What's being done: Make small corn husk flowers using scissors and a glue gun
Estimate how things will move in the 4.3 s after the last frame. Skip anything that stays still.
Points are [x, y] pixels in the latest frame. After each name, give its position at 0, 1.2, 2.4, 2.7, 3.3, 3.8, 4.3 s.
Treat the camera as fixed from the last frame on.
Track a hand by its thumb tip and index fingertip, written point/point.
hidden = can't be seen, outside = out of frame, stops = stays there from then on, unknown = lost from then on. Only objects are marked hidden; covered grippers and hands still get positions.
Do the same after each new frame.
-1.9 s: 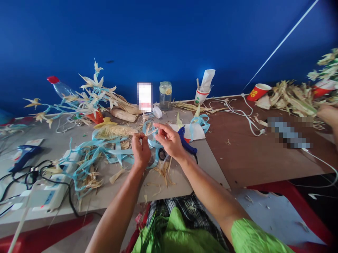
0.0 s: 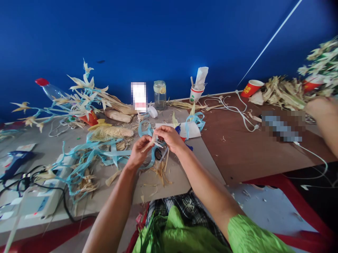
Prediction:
small corn husk flower: [154, 140] [153, 139] [151, 137] [152, 139] [152, 145] [145, 138] [144, 139]
left hand: [154, 143]/[152, 142] [153, 144]/[155, 143] [151, 142]/[151, 141] [152, 143]/[153, 142] [150, 146]/[149, 143] [145, 142]/[143, 140] [145, 142]/[143, 138]
right hand: [153, 131]/[155, 134] [153, 133]/[156, 136] [157, 124]/[156, 133] [151, 134]/[154, 137] [152, 136]/[158, 138] [154, 130]/[155, 133] [143, 144]/[145, 142]

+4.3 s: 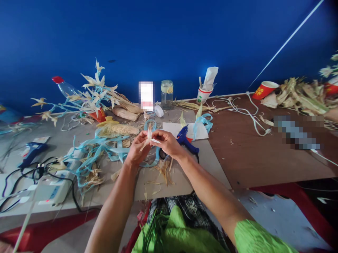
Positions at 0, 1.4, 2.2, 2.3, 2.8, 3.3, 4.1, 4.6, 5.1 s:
left hand: [150, 140]/[149, 136] [152, 140]/[151, 137] [153, 137]/[152, 136] [151, 136]/[149, 135] [153, 138]/[150, 137] [152, 138]/[150, 136] [151, 136]/[149, 135] [153, 137]/[151, 136] [156, 140]/[155, 139]
right hand: [149, 142]/[151, 140] [150, 140]/[152, 139] [151, 138]/[153, 136] [150, 139]/[151, 135] [151, 139]/[153, 137] [155, 136]/[155, 135] [162, 125]/[163, 131] [150, 137]/[151, 135] [152, 140]/[153, 141]

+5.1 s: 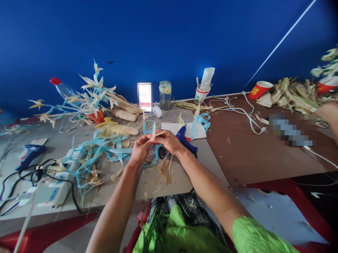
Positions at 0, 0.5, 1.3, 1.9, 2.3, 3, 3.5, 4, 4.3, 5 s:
small corn husk flower: [154, 134] [154, 134] [156, 131] [154, 131] [153, 136] [154, 132] [155, 134] [147, 129] [152, 131] [152, 128]
left hand: [155, 140]/[154, 139] [156, 140]/[156, 139] [156, 139]/[156, 139] [154, 138]/[154, 141] [156, 140]/[156, 142] [155, 138]/[155, 141] [155, 138]/[155, 141] [150, 134]/[150, 136] [153, 136]/[153, 139] [150, 134]/[151, 136]
right hand: [152, 140]/[153, 141] [151, 138]/[154, 139] [151, 139]/[157, 137] [153, 137]/[152, 137] [151, 140]/[157, 139] [152, 136]/[154, 139] [150, 140]/[155, 138] [156, 131]/[155, 133] [152, 136]/[152, 137] [153, 134]/[152, 134]

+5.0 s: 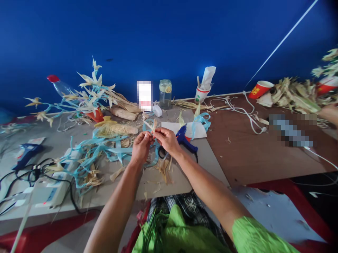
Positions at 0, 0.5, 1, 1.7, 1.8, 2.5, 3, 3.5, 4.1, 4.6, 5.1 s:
left hand: [150, 134]/[150, 136] [151, 134]/[149, 140] [146, 132]/[147, 145] [154, 137]/[152, 138] [152, 136]/[151, 140] [143, 131]/[150, 140] [142, 131]/[150, 142] [151, 134]/[151, 133] [153, 136]/[154, 135] [155, 139]/[158, 134] [148, 133]/[149, 132]

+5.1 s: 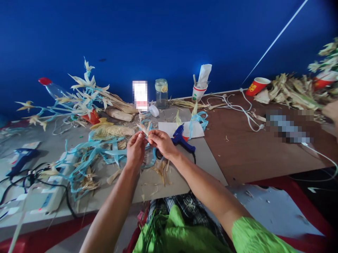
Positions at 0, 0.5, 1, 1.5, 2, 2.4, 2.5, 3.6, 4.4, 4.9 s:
small corn husk flower: [145, 130] [143, 131] [142, 135] [137, 129] [132, 129] [127, 129] [127, 128] [131, 131] [133, 132] [135, 133]
light blue ribbon strip: [146, 126] [146, 126] [146, 126] [145, 131] [146, 131] [140, 131] [140, 131] [140, 135] stops
left hand: [144, 134]/[145, 133] [147, 137]/[146, 138] [148, 136]/[145, 138] [141, 134]/[141, 135] [138, 133]/[139, 133] [135, 133]/[134, 135] [134, 133]/[134, 135] [138, 135]/[140, 134] [141, 136]/[140, 136] [141, 136]/[142, 136]
right hand: [148, 135]/[149, 138] [146, 134]/[149, 134] [145, 139]/[148, 138] [148, 134]/[149, 134] [162, 122]/[162, 122] [159, 133]/[151, 134] [158, 134]/[151, 135] [146, 146]/[143, 144] [147, 144]/[142, 143] [146, 141]/[149, 142]

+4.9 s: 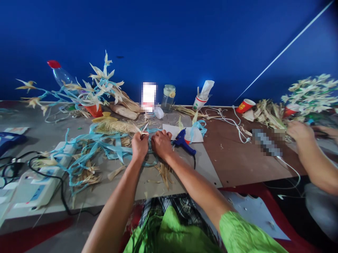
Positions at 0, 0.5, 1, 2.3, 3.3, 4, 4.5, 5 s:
small corn husk flower: [142, 131] [142, 132] [143, 131] [148, 127] [152, 127] [152, 128] stops
left hand: [148, 134]/[148, 134] [145, 136]/[148, 135] [144, 138]/[146, 137] [153, 132]/[151, 136] stops
right hand: [152, 139]/[153, 141] [152, 143]/[146, 144] [149, 140]/[150, 142] [156, 133]/[155, 132] [162, 130]/[162, 131] [159, 143]/[159, 144] [162, 142]/[162, 141] [160, 143]/[160, 137]

